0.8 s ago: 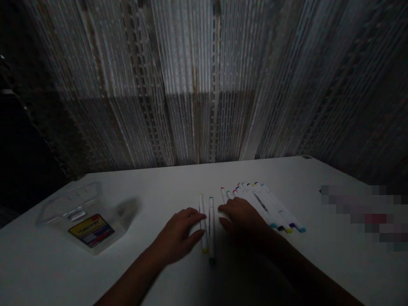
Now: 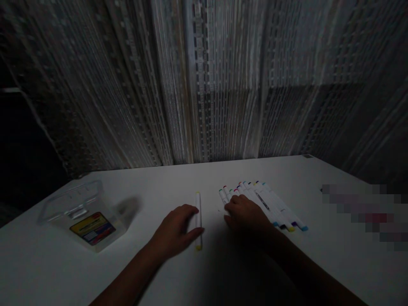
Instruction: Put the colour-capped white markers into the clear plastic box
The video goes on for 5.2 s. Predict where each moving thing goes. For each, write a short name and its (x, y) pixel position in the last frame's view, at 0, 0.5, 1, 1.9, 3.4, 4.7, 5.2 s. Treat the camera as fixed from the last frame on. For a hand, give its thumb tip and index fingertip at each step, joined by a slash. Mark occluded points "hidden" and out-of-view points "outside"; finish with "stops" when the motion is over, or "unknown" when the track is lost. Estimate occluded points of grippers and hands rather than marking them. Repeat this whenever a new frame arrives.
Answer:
clear plastic box with hinged lid: (89, 220) (89, 220) (89, 220) (89, 220) (89, 220) (170, 213) (171, 217)
green-capped white marker: (223, 200) (227, 218) (214, 227) (205, 232) (200, 223) stops
dark-red-capped white marker: (228, 195) (229, 210) (217, 219) (211, 223) stops
green-capped white marker: (232, 194) (231, 199) (220, 219) (219, 226) stops
pink-capped white marker: (237, 193) (237, 193) (232, 198) (224, 221) stops
yellow-capped white marker: (273, 206) (273, 206) (273, 206) (273, 206) (257, 200) (140, 189) (147, 195)
left hand: (200, 227)/(199, 212) (193, 226)/(195, 214) (193, 226)/(195, 212) (196, 238)/(209, 224) (172, 202)/(178, 186) (175, 223)/(172, 197) (175, 224)/(172, 198)
right hand: (226, 216)/(227, 213) (232, 210)/(234, 211) (225, 217)/(220, 211) (226, 218)/(221, 216) (251, 194)/(254, 197) (150, 172)/(150, 177) (155, 189)/(157, 178)

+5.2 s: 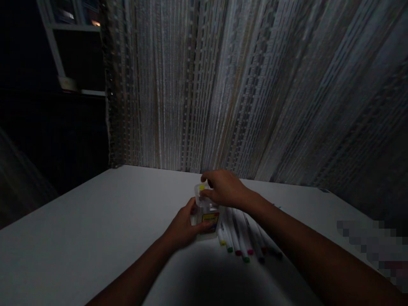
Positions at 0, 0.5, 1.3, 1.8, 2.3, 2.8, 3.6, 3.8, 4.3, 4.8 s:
blue-capped white marker: (254, 238) (254, 238) (254, 238) (254, 238) (256, 225) (262, 211) (236, 175) (211, 191) (211, 197) (211, 203)
black-capped white marker: (268, 241) (268, 241) (267, 231) (277, 231) stops
yellow-capped white marker: (203, 192) (198, 206) (199, 204) (198, 205) (200, 205) (199, 206) (203, 205) (204, 205) (205, 208) (203, 203)
right hand: (203, 190)/(203, 181) (275, 211)/(271, 210) (262, 221)/(264, 219) (259, 223)/(257, 218) (258, 227)/(260, 228) (260, 214)/(260, 217) (243, 165)/(244, 150) (208, 186)/(206, 186) (206, 198)/(205, 208) (203, 206)/(203, 208)

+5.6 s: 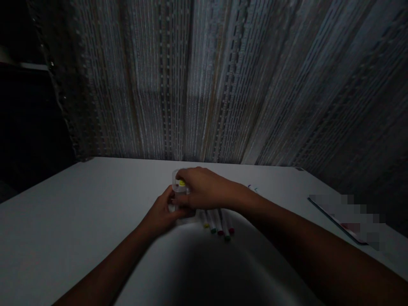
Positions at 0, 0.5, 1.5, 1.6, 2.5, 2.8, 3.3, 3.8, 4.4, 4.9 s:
yellow-capped white marker: (182, 188) (180, 191) (176, 192) stops
purple-capped white marker: hidden hidden (253, 192) (253, 193) (253, 201) (253, 199) (253, 202) (253, 198) (255, 195) (259, 189)
right hand: (179, 196)/(179, 183) (247, 190)/(243, 192) (253, 197)/(252, 195) (255, 196)/(254, 195) (257, 201)/(256, 198) (255, 201)/(254, 197) (252, 201)/(251, 194) (251, 199)/(249, 185) (252, 194)/(250, 180) (256, 189)/(257, 172)

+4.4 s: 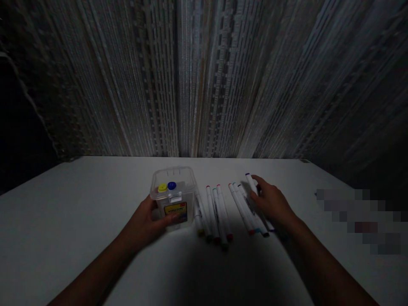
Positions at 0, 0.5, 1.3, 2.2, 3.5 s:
purple-capped white marker: (256, 191) (260, 185) (180, 140) hidden (163, 182)
right hand: (253, 191)/(250, 176) (256, 186)/(258, 166) (174, 124)/(177, 99) (155, 181)/(161, 191) (252, 187)/(250, 190)

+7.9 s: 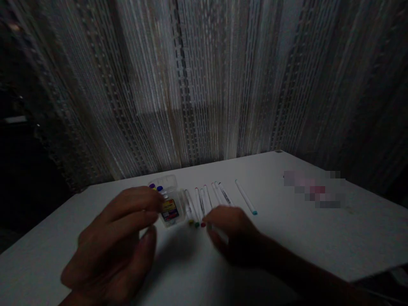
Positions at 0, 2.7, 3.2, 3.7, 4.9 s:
left hand: (166, 213)/(170, 203) (142, 191)/(143, 184) (218, 233)/(229, 231) unknown
right hand: (207, 224)/(201, 215) (222, 183)/(217, 183) (217, 180)/(213, 178) (222, 179)/(217, 179) (214, 181)/(208, 180)

